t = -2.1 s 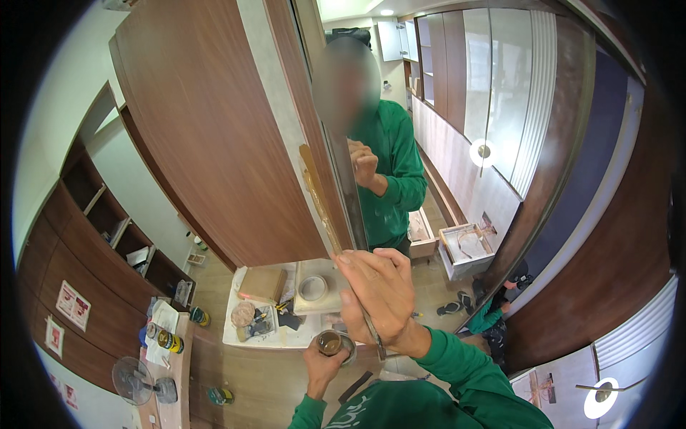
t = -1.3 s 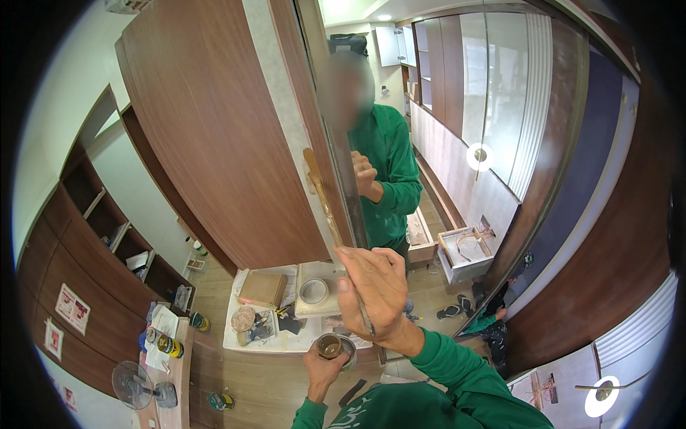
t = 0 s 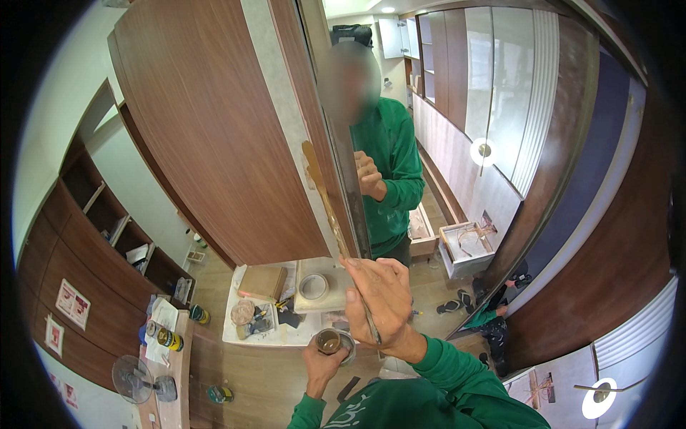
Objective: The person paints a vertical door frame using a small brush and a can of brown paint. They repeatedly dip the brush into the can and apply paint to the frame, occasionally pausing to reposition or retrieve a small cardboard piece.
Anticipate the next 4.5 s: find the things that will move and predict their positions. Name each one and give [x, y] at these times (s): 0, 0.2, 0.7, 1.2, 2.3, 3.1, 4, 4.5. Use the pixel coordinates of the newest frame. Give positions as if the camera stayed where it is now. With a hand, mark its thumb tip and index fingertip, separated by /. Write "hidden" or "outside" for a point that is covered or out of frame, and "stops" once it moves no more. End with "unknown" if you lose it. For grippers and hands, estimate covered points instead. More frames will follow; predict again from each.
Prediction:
small thin paintbrush: [344, 255] [345, 257] [363, 293] [433, 339] [444, 332] [470, 338] [457, 349] [419, 345]
small metal can of brown paint: [329, 342] [329, 342] [334, 341] [369, 328] [411, 328] [425, 325] [386, 325] [360, 317]
left hand: [347, 347]/[334, 335] [347, 347]/[333, 335] [351, 344]/[335, 331] [381, 338]/[367, 310] [415, 333]/[411, 305] [415, 329]/[418, 302] [395, 332]/[382, 312] [371, 325]/[355, 305]
right hand: [350, 290]/[349, 258] [351, 292]/[350, 262] [373, 323]/[369, 297] [448, 345]/[441, 331] [436, 331]/[436, 326] [473, 331]/[468, 330] [462, 354]/[456, 345] [432, 353]/[425, 345]

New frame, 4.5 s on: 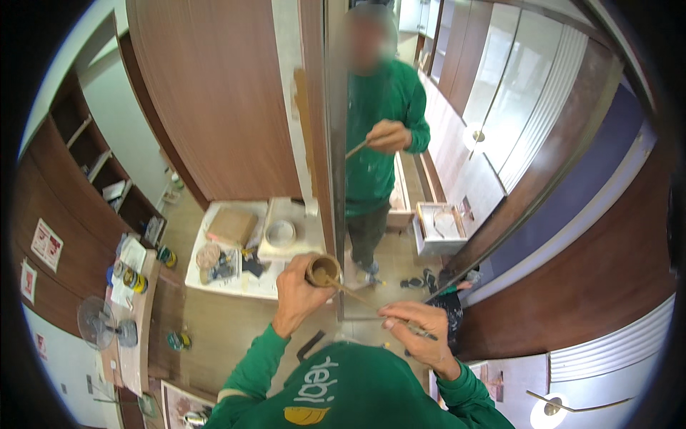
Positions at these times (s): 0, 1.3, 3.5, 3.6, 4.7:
small thin paintbrush: [381, 310] [284, 118] [288, 124] [288, 124] [295, 134]
small metal can of brown paint: [324, 271] [264, 298] [269, 302] stops
left hand: [333, 281]/[320, 258] [285, 304]/[271, 294] [290, 308]/[277, 297] stops
right hand: [393, 321]/[387, 311] [271, 169]/[271, 115] [271, 176]/[278, 123] [271, 176]/[278, 124] [281, 186]/[285, 136]

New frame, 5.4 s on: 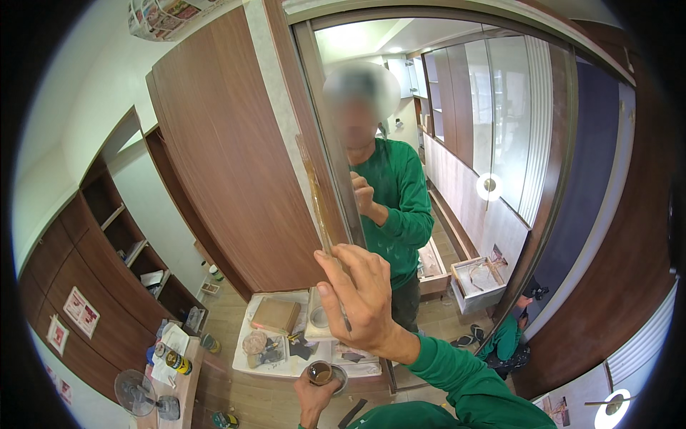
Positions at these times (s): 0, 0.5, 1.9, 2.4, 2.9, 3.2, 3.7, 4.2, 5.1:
small thin paintbrush: [327, 252] [331, 261] [315, 215] [314, 216] [317, 219] [320, 224] [324, 229] [327, 237] [332, 247]

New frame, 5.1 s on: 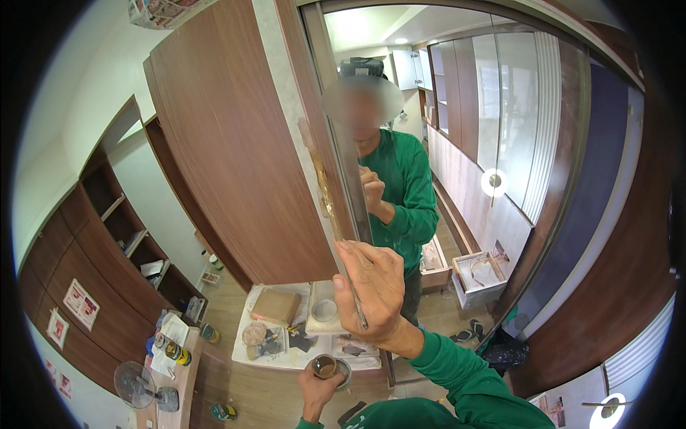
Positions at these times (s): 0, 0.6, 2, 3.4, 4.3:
small thin paintbrush: [338, 242] [342, 249] [396, 327] [444, 370] [509, 375]
small metal can of brown paint: [325, 368] [326, 368] [350, 364] [426, 356] [475, 355]
left hand: [343, 372]/[330, 363] [343, 372]/[332, 363] [365, 370]/[354, 358] [430, 367]/[435, 338] [478, 365]/[483, 336]

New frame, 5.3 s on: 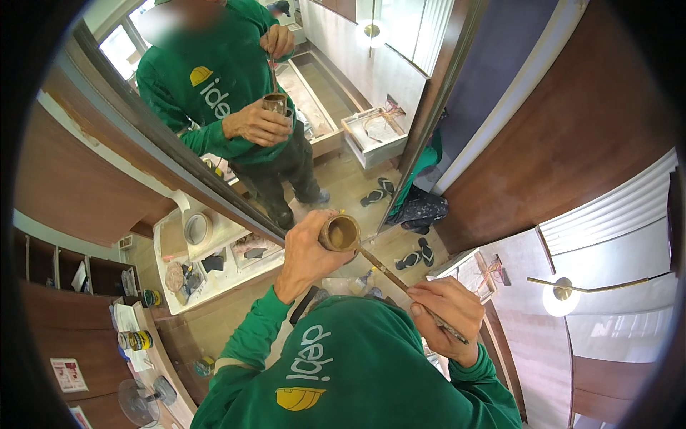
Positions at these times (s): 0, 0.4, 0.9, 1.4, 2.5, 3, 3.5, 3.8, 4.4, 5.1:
small thin paintbrush: [407, 291] [396, 294] [374, 294] [339, 287] hidden hidden hidden hidden hidden hidden
small metal can of brown paint: [340, 234] [335, 235] [312, 240] [276, 241] [223, 290] [225, 290] [229, 288] stops
left hand: [348, 246]/[337, 215] [343, 250]/[333, 218] [324, 254]/[310, 223] [294, 248]/[274, 225] [243, 288]/[224, 274] [243, 287]/[222, 270] [249, 281]/[236, 276] stops
right hand: [414, 302]/[412, 290] [405, 308]/[399, 297] [393, 309]/[373, 302] [353, 297]/[340, 292] unknown

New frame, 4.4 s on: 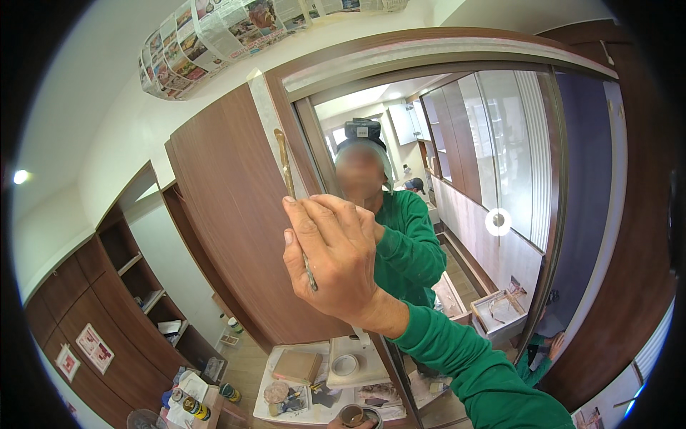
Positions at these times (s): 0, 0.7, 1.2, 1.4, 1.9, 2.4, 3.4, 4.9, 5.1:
small thin paintbrush: [294, 208] [299, 216] [305, 224] [307, 228] [312, 237] [318, 248] [327, 262] [296, 218] [292, 216]
right hand: [290, 236]/[290, 198] [297, 244]/[297, 207] [304, 253]/[303, 216] [306, 256]/[305, 219] [311, 266]/[309, 230] [317, 274]/[314, 239] [328, 288]/[323, 255] [296, 248]/[293, 211] [292, 245]/[288, 205]

